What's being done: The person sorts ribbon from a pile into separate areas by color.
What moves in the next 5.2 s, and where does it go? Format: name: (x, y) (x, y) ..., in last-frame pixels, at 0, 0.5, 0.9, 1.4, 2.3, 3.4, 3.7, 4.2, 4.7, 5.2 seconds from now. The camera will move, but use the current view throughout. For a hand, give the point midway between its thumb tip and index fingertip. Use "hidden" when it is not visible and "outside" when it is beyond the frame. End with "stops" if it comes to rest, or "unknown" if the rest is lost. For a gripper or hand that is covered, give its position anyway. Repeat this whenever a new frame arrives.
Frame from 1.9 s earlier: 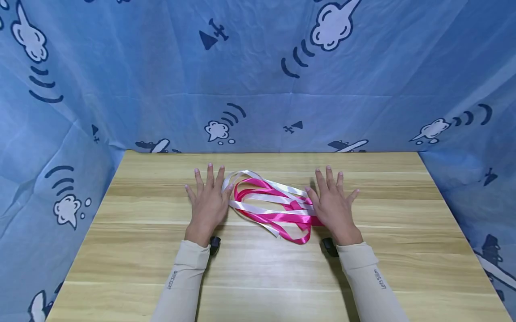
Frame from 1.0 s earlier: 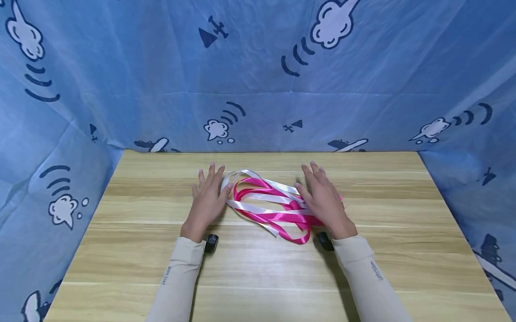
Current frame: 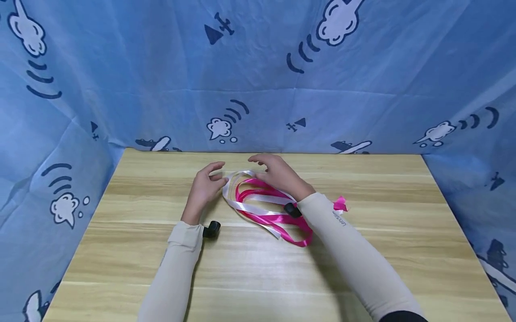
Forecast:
white satin ribbon: (231, 178) (231, 178) (237, 174) (240, 173) (252, 159) (265, 151) (268, 151) stops
left hand: (234, 171) (238, 173) (242, 178) (243, 175) (245, 163) (221, 156) (215, 156) (204, 156) (192, 157) (181, 157)
right hand: (260, 167) (252, 170) (254, 174) (256, 169) (276, 156) (328, 145) (339, 144) (354, 145) (361, 147) (374, 148)

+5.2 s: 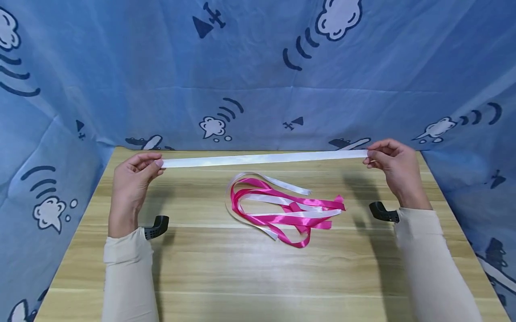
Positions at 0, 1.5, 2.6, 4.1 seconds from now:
left hand: (171, 159) (182, 150) (197, 152) (189, 150)

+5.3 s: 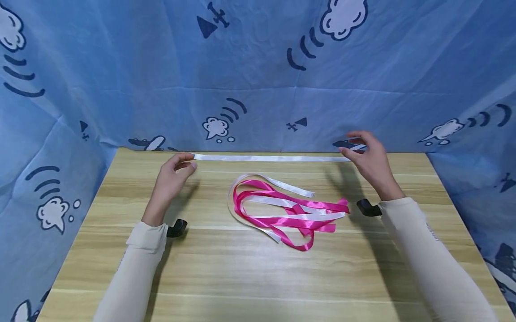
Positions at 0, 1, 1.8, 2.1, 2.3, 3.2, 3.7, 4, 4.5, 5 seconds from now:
white satin ribbon: (233, 183) (233, 183) (233, 183) (240, 178) (241, 181) (244, 183) (246, 180) (248, 179) (252, 175) (257, 171)
left hand: (204, 160) (232, 174) (241, 178) (245, 180) (245, 183) (246, 187) (247, 183) (246, 182) (245, 178) (237, 175)
right hand: (351, 141) (286, 156) (262, 170) (260, 174) (259, 177) (262, 178) (265, 174) (268, 171) (278, 166) (296, 161)

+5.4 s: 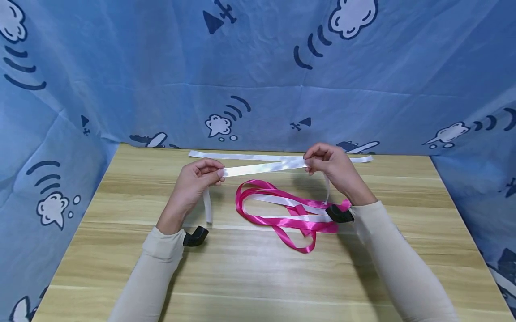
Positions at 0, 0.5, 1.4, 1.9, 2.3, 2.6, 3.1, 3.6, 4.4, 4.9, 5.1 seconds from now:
white satin ribbon: (264, 167) (266, 164) (263, 164) (263, 162) (264, 162) (266, 164) (269, 168) (271, 167) (274, 166) stops
left hand: (233, 170) (224, 167) (203, 164) (194, 161) (187, 159) (185, 160) (187, 163) (192, 162) (203, 161) (207, 162) (210, 162)
right hand: (313, 160) (325, 157) (337, 157) (344, 158) (355, 158) (364, 162) (373, 168) (371, 166) (366, 167) stops

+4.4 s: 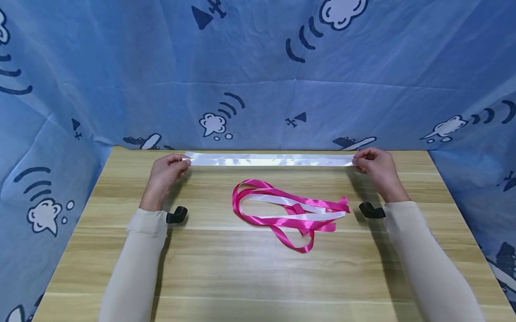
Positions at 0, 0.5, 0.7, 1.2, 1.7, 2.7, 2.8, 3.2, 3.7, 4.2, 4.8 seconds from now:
left hand: (199, 161) (203, 161) (206, 162) (207, 160) (207, 160) (193, 162) (191, 163) (188, 163) (197, 159) (213, 167) (236, 180)
right hand: (361, 158) (357, 159) (359, 160) (359, 161) (358, 162) (368, 160) (369, 160) (376, 158) (368, 156) (344, 159) (309, 175)

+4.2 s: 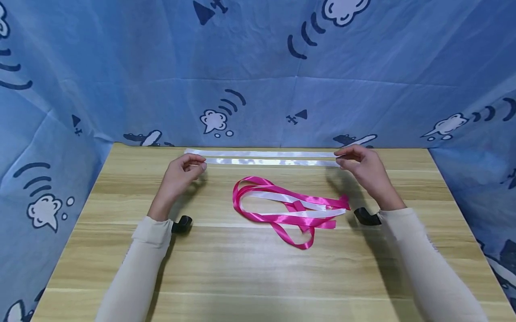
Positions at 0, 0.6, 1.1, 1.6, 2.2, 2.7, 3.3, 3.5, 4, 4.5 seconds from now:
white satin ribbon: (264, 195) (264, 195) (264, 195) (264, 195) (262, 196) (261, 197) (264, 198) (265, 197) (272, 190) (277, 184)
left hand: (214, 164) (236, 178) (253, 186) (260, 192) (259, 196) (260, 196) (261, 197) (261, 196) (260, 192) (251, 184)
right hand: (345, 157) (309, 172) (286, 189) (280, 195) (278, 198) (277, 198) (282, 195) (286, 193) (300, 186) (319, 179)

